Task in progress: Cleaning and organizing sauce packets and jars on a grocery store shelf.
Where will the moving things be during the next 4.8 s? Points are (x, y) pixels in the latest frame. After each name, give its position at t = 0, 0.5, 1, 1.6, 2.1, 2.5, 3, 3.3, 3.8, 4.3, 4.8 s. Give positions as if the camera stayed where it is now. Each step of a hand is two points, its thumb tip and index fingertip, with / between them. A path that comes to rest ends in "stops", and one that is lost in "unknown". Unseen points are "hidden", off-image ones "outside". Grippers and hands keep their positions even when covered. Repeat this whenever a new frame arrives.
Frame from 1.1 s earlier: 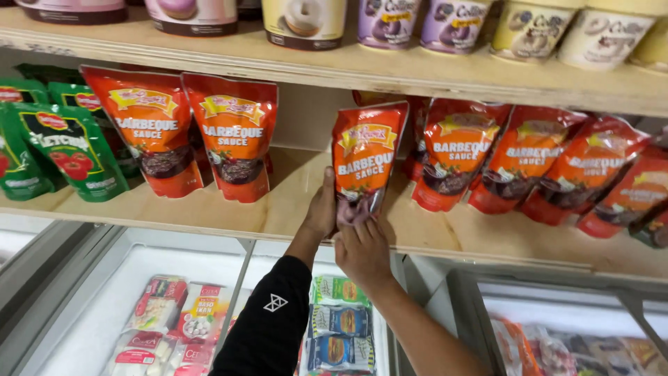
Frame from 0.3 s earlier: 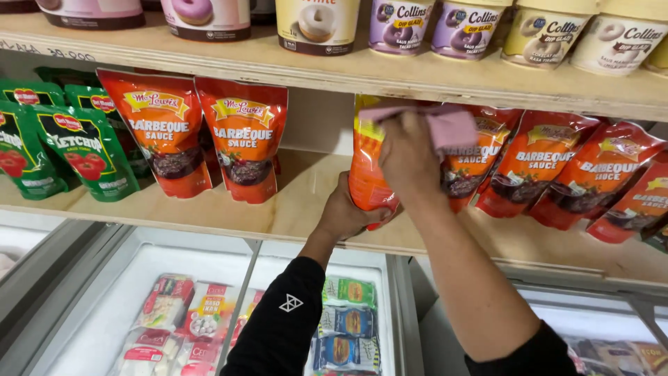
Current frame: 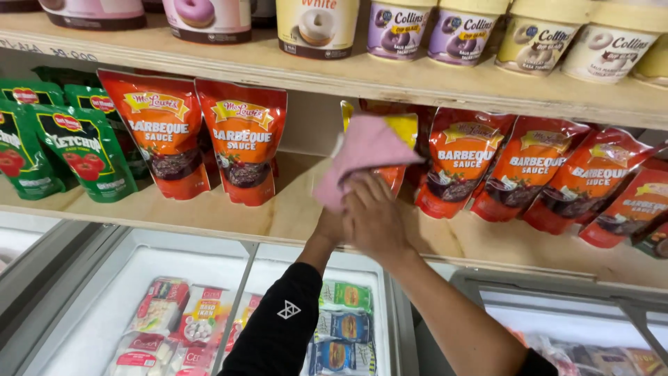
orange barbeque sauce pouch: (380, 162) (374, 176) (374, 170) (378, 163) (371, 174) (369, 169) (341, 160) (334, 167) (333, 180) (332, 166) (346, 172)
pink cleaning cloth: (362, 157) (362, 160) (360, 134) (367, 148) (383, 153) (380, 167) (383, 175) (370, 132) (381, 148) (388, 169) hidden
left hand: (369, 209)/(355, 183) (384, 226)/(358, 188) (384, 225)/(362, 186) (372, 218)/(340, 171) (370, 210)/(349, 171) (371, 203)/(357, 176) (373, 213)/(369, 179) (364, 205)/(352, 176) (369, 216)/(359, 195) (359, 199)/(350, 184) (363, 204)/(325, 173)
right hand: (352, 197)/(354, 186) (376, 145)/(373, 127) (365, 156)/(360, 124) (344, 180)/(348, 159) (380, 170)/(391, 160) (393, 169)/(414, 144) (366, 201)/(376, 168) (357, 151)/(373, 114) (349, 187)/(353, 154) (378, 196)/(390, 170) (367, 212)/(370, 191)

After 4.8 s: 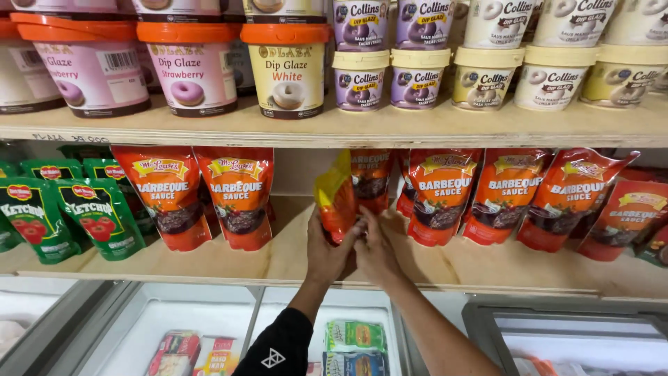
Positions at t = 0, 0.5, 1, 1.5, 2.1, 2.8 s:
orange barbeque sauce pouch: (336, 201) (351, 195) (341, 199) (329, 195) (319, 183) (304, 175)
left hand: (353, 231)/(315, 204) (343, 215)/(334, 208) (331, 203)/(325, 197) (346, 248)/(299, 207) (338, 234)/(286, 197) (322, 210)/(287, 197)
right hand: (360, 238)/(362, 217) (358, 226)/(358, 211) (372, 210)/(370, 212) (353, 220)/(351, 217) (354, 221)/(356, 209) (351, 228)/(350, 230)

